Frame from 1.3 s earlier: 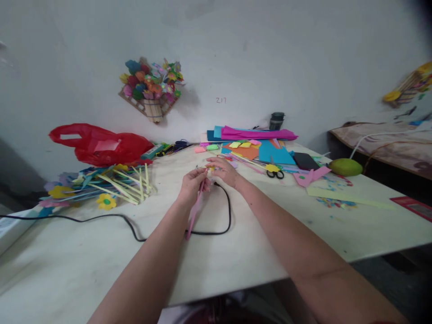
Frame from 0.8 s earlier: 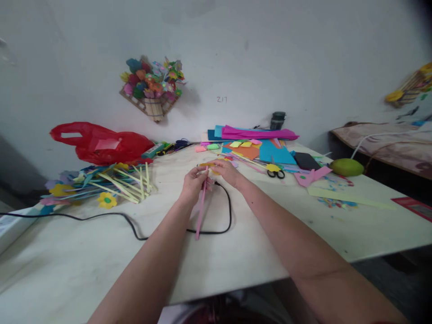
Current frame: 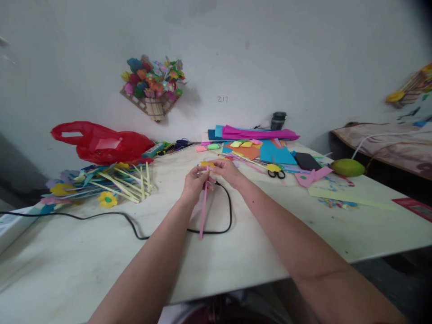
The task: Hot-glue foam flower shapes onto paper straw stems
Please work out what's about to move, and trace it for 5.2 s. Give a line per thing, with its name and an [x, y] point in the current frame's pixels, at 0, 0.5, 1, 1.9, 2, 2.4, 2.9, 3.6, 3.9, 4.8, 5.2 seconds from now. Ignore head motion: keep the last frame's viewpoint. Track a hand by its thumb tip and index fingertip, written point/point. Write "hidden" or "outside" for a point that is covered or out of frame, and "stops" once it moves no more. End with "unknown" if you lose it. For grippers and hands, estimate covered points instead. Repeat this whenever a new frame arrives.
right hand: [209, 168]/[205, 164] [208, 169]/[205, 165] [209, 168]/[210, 167] [213, 166]/[206, 163] [214, 164]/[206, 160] [219, 155]/[212, 156] [219, 157]/[221, 159] [211, 166]/[211, 164] [212, 165]/[215, 171] [213, 165]/[214, 170] [215, 174]/[208, 160]

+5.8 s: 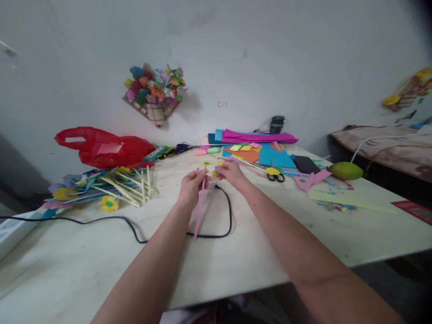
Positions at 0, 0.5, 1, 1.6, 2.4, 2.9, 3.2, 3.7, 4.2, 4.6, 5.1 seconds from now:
pink paper straw: [200, 204] [195, 201] [187, 190] [178, 186] [143, 173] [147, 177] stops
yellow foam flower: [207, 164] [192, 163] [168, 159] [159, 163] [132, 156] hidden hidden hidden hidden hidden hidden
left hand: [207, 170]/[207, 175] [195, 167]/[194, 171] [173, 163]/[174, 167] [160, 166]/[164, 170] [150, 169]/[147, 176] [152, 171]/[152, 173] [161, 172]/[164, 172] [183, 170]/[187, 169] [199, 170]/[203, 172] [203, 169]/[208, 172] [201, 168]/[207, 172]
right hand: [214, 167]/[218, 173] [225, 167]/[226, 174] [194, 193]/[199, 199] [185, 196]/[188, 200] unknown

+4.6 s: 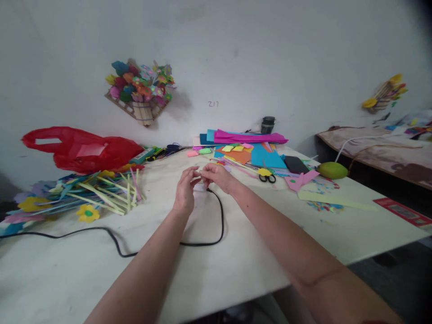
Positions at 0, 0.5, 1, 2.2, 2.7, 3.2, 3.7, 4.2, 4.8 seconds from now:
left hand: [193, 173]/[199, 176] [191, 172]/[198, 175] [193, 175]/[203, 178] [191, 175]/[200, 177] [195, 175]/[203, 179] [194, 175]/[198, 180] [206, 181]/[203, 185] [223, 175]/[217, 179] [238, 172]/[237, 177]
right hand: [199, 172]/[204, 176] [209, 163]/[211, 168] [201, 175]/[205, 177] [202, 175]/[204, 175] [202, 178]/[209, 180] [208, 173]/[213, 174] [219, 168]/[223, 167] [231, 168]/[236, 170] [286, 158]/[288, 158]

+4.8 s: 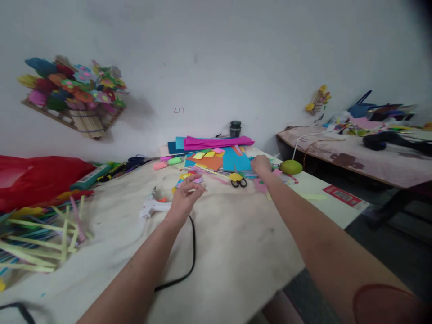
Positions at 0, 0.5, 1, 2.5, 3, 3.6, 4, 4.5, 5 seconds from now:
smartphone: [260, 163] [259, 160] [261, 160] [242, 162] [246, 166] stops
left hand: [205, 187]/[205, 192] [206, 188]/[205, 194] [210, 190]/[208, 196] [205, 188]/[204, 195] [180, 180]/[173, 190] [175, 179]/[174, 186] [182, 183]/[182, 191] [184, 183]/[183, 191] [184, 181]/[185, 188]
right hand: [253, 161]/[255, 161] [258, 170]/[263, 164] [256, 166]/[267, 159] [240, 171]/[248, 160] [211, 170]/[213, 173] [214, 173]/[212, 173] [213, 175]/[213, 175] [216, 172]/[214, 171] [217, 171]/[216, 171]

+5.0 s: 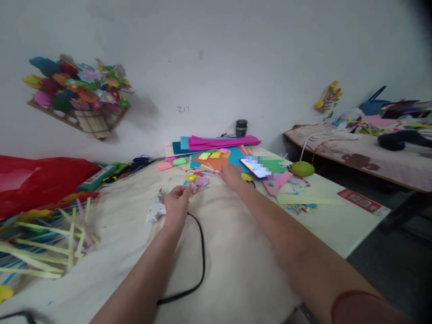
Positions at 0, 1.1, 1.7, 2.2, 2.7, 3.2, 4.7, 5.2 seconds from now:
pink paper straw: hidden [186, 213] [189, 213] [187, 216] [183, 212] [181, 216] [192, 221] [190, 223]
left hand: [192, 184]/[192, 191] [189, 183]/[189, 187] [190, 184]/[188, 188] [191, 186]/[188, 188] [186, 187]/[184, 189] [182, 181]/[186, 186] [200, 187]/[201, 187] [198, 187]/[199, 187]
right hand: [224, 173]/[223, 173] [191, 175]/[188, 181] [183, 180]/[185, 182] [183, 182]/[186, 183] [181, 183]/[181, 187] [180, 175]/[177, 178] [265, 177]/[263, 174] [264, 179]/[263, 175]

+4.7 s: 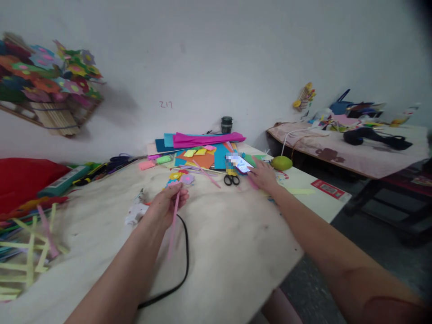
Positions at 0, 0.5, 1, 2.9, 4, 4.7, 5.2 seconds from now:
pink paper straw: [174, 221] [173, 223] [169, 219] [116, 213] [144, 235] stops
white hot glue gun: [137, 212] [137, 212] [137, 212] [155, 185] [193, 177] [194, 182] [194, 186]
left hand: [183, 185]/[184, 185] [181, 185]/[182, 185] [176, 184]/[178, 184] [110, 182]/[108, 183] [159, 194]/[158, 197] [158, 199]/[156, 204] [159, 200]/[158, 201]
right hand: [248, 172]/[247, 169] [247, 174]/[246, 171] [244, 167]/[244, 169] [163, 189]/[162, 185] [181, 188]/[185, 189] [185, 191]/[186, 194] [183, 195]/[186, 201]

